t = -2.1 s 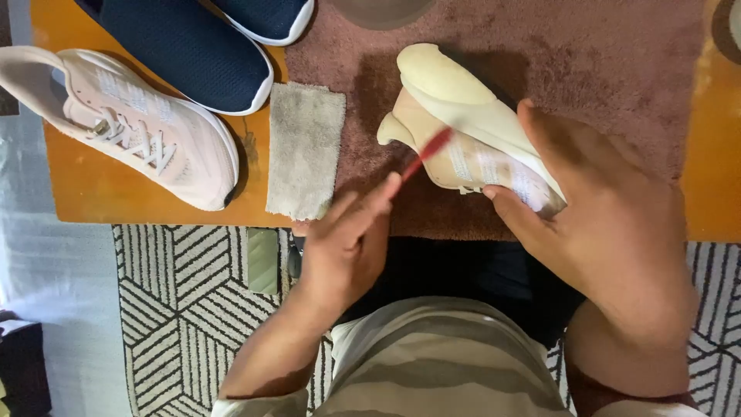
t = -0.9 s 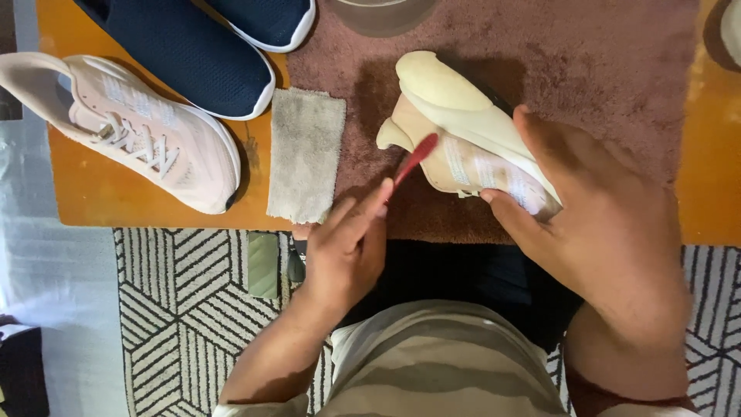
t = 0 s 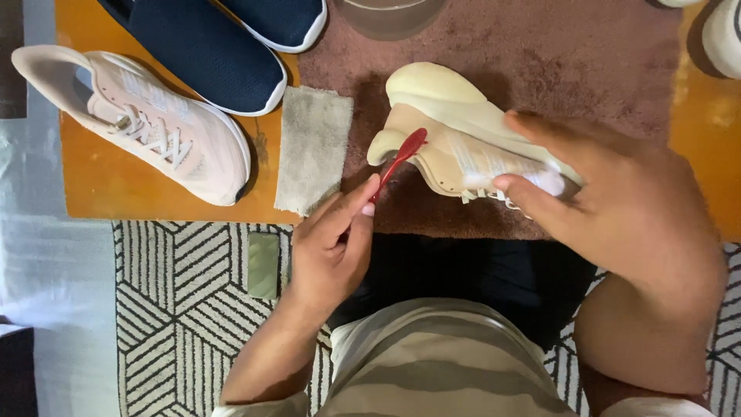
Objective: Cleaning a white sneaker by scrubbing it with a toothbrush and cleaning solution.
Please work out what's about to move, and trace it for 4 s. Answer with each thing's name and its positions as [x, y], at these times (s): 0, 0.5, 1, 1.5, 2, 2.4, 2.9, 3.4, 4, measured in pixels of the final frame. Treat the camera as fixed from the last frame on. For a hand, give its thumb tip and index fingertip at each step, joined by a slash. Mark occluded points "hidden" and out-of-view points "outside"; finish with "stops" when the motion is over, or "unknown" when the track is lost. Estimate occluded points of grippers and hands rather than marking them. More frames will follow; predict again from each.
pale pink sneaker with white sole: [477, 141] [479, 139] [480, 134] [478, 135] [480, 132] [476, 134] [472, 150] [473, 133] [534, 154]
red toothbrush: [383, 180] [423, 194] [397, 175] [418, 197] [412, 201] [402, 186] [422, 204] [387, 192] [405, 212]
left hand: [367, 209]/[374, 180] [388, 228]/[403, 198] [378, 210]/[383, 182] [393, 221]/[399, 202] [390, 222]/[393, 211] [379, 216]/[384, 194] [390, 232]/[404, 207] [417, 236]/[400, 188] [455, 292]/[408, 188]
right hand: [510, 183]/[515, 117] [502, 173]/[503, 138] [511, 168]/[511, 128] [508, 171]/[506, 133] [510, 170]/[508, 128] [508, 176]/[505, 133] [489, 193]/[491, 148] [507, 201]/[537, 146] [541, 207]/[557, 148]

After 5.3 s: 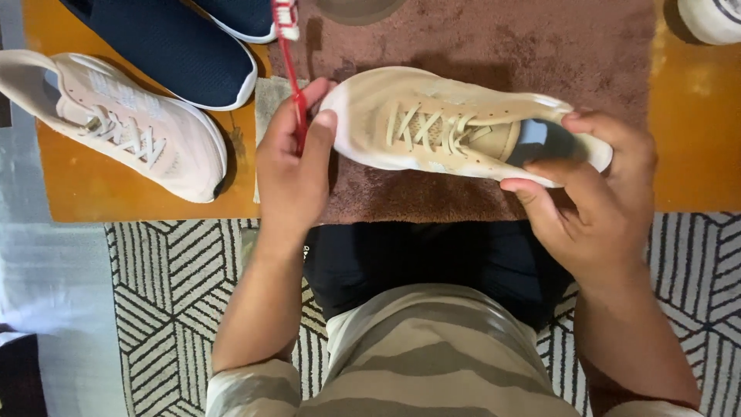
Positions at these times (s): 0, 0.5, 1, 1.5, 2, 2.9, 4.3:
pale pink sneaker with white sole: [463, 125] [453, 124] [449, 122] [453, 113] [457, 109] stops
red toothbrush: [294, 81] [342, 161] [418, 200] [452, 190] [426, 159] [460, 171] [449, 166]
left hand: [327, 115]/[323, 82] [342, 200]/[335, 158] [404, 224]/[404, 195] [430, 217]/[435, 187] [411, 188]/[412, 159] [439, 201]/[442, 164] [429, 194]/[435, 165]
right hand: [505, 177]/[540, 161] [494, 168]/[536, 144] [491, 144]/[514, 137] [505, 117]/[527, 109] [495, 164]/[516, 104] [497, 151]/[519, 102] [504, 146]/[519, 91]

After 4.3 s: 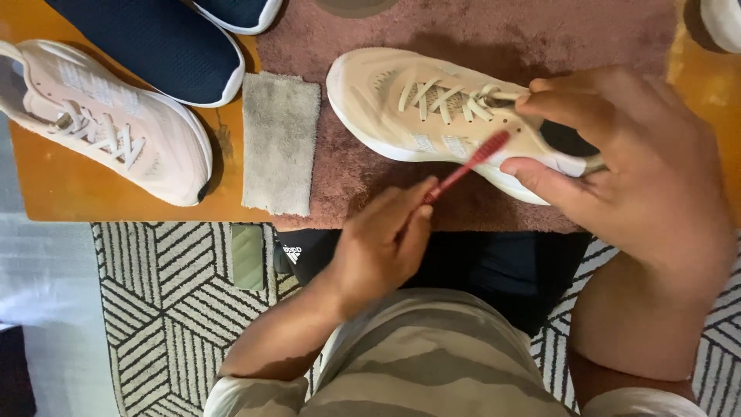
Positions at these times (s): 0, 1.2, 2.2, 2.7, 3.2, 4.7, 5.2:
pale pink sneaker with white sole: [461, 118] [458, 117] [447, 126] [447, 122] [425, 154] [426, 130] [428, 126]
red toothbrush: [449, 181] [409, 159] [392, 161] [422, 208] [409, 213] [413, 217] [381, 193]
left hand: [427, 209]/[434, 179] [391, 197]/[396, 163] [376, 194]/[381, 167] [401, 233]/[406, 201] [389, 235]/[395, 204] [393, 237]/[398, 206] [367, 222]/[362, 188]
right hand: [509, 160]/[528, 104] [511, 164]/[518, 111] [477, 176]/[498, 140] [496, 152]/[512, 124] [488, 160]/[492, 143] [456, 172]/[483, 121] [463, 187]/[494, 117]

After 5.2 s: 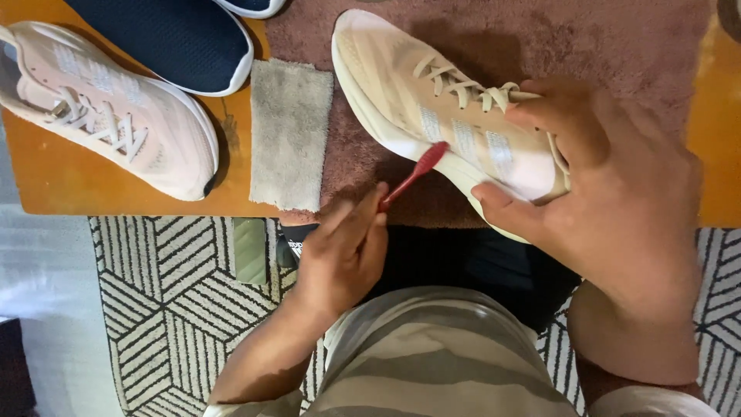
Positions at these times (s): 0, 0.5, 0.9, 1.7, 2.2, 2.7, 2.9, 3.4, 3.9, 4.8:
pale pink sneaker with white sole: [452, 119] [444, 123] [440, 128] [438, 130] [438, 127] [437, 128] [438, 128] [441, 124] stops
red toothbrush: [398, 190] [414, 210] [411, 204] [392, 176] [420, 188] [390, 157] [402, 175] [380, 159] [395, 191] [396, 183]
left hand: [383, 219]/[378, 184] [389, 235]/[397, 205] [388, 232]/[400, 205] [373, 216]/[370, 175] [393, 226]/[396, 186] [368, 201]/[367, 163] [376, 214]/[382, 182] [363, 201]/[363, 169] [377, 217]/[374, 187] [377, 203]/[378, 177]
right hand: [485, 185]/[525, 112] [473, 176]/[510, 123] [466, 186]/[496, 138] [459, 187]/[489, 141] [459, 182]/[498, 138] [453, 186]/[492, 134] [457, 189]/[494, 133] [468, 186]/[499, 132] [475, 164]/[524, 111] [477, 149]/[525, 107]

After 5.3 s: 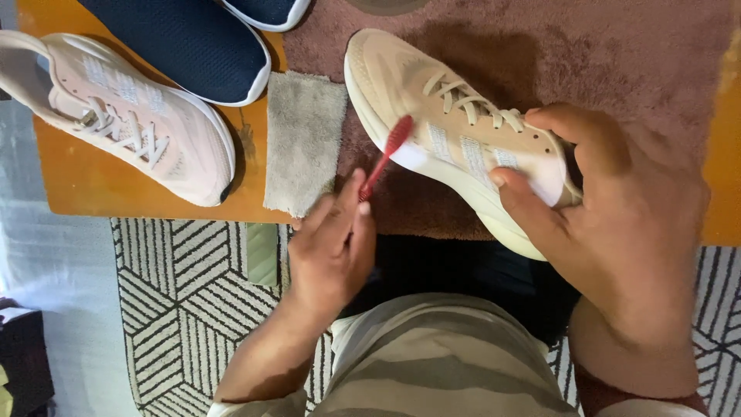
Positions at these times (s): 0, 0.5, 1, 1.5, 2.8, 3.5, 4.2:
red toothbrush: [375, 173] [393, 190] [397, 203] [385, 184] [368, 153] [371, 150] [342, 139]
left hand: [365, 209]/[357, 179] [376, 218]/[374, 188] [382, 229]/[379, 197] [364, 220]/[367, 186] [350, 204]/[354, 158] [358, 207]/[359, 155] [336, 191]/[332, 141]
right hand: [498, 164]/[547, 121] [485, 176]/[520, 126] [488, 187]/[518, 149] [470, 168]/[515, 155] [480, 167]/[519, 164] [474, 168]/[519, 163] [480, 167]/[521, 163]

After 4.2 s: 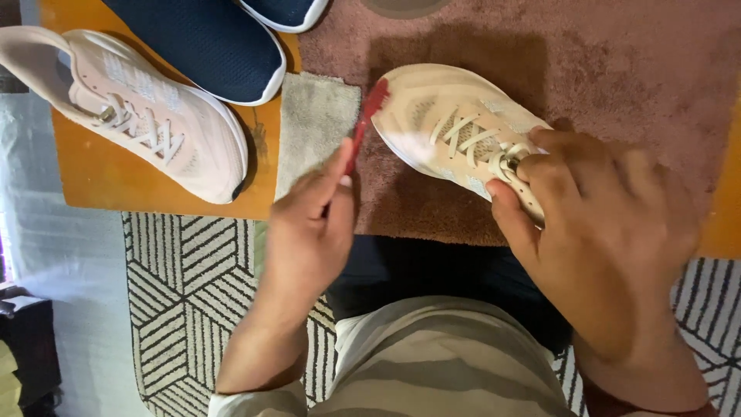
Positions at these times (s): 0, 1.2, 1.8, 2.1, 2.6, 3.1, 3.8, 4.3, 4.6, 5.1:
pale pink sneaker with white sole: [472, 141] [472, 142] [473, 144] [493, 147] [499, 147] [503, 144] [500, 147] [496, 148] [492, 153] [481, 157]
red toothbrush: [355, 141] [349, 138] [387, 168] [342, 153] [389, 183] [386, 179] [404, 195] [385, 180] [387, 183] [378, 188]
left hand: [347, 193]/[345, 144] [338, 188]/[338, 141] [367, 211]/[375, 167] [327, 196]/[328, 159] [364, 220]/[372, 185] [364, 214]/[363, 187] [373, 224]/[383, 201] [363, 225]/[363, 189] [368, 229]/[369, 190] [358, 237]/[360, 195]
right hand: [493, 173]/[535, 171] [496, 173]/[535, 173] [505, 177]/[536, 184] [541, 180]/[577, 169] [558, 133]/[599, 123] [559, 125]/[603, 122] [554, 131]/[599, 125] [553, 138]/[594, 130] [544, 148]/[584, 143] [527, 176]/[562, 165]

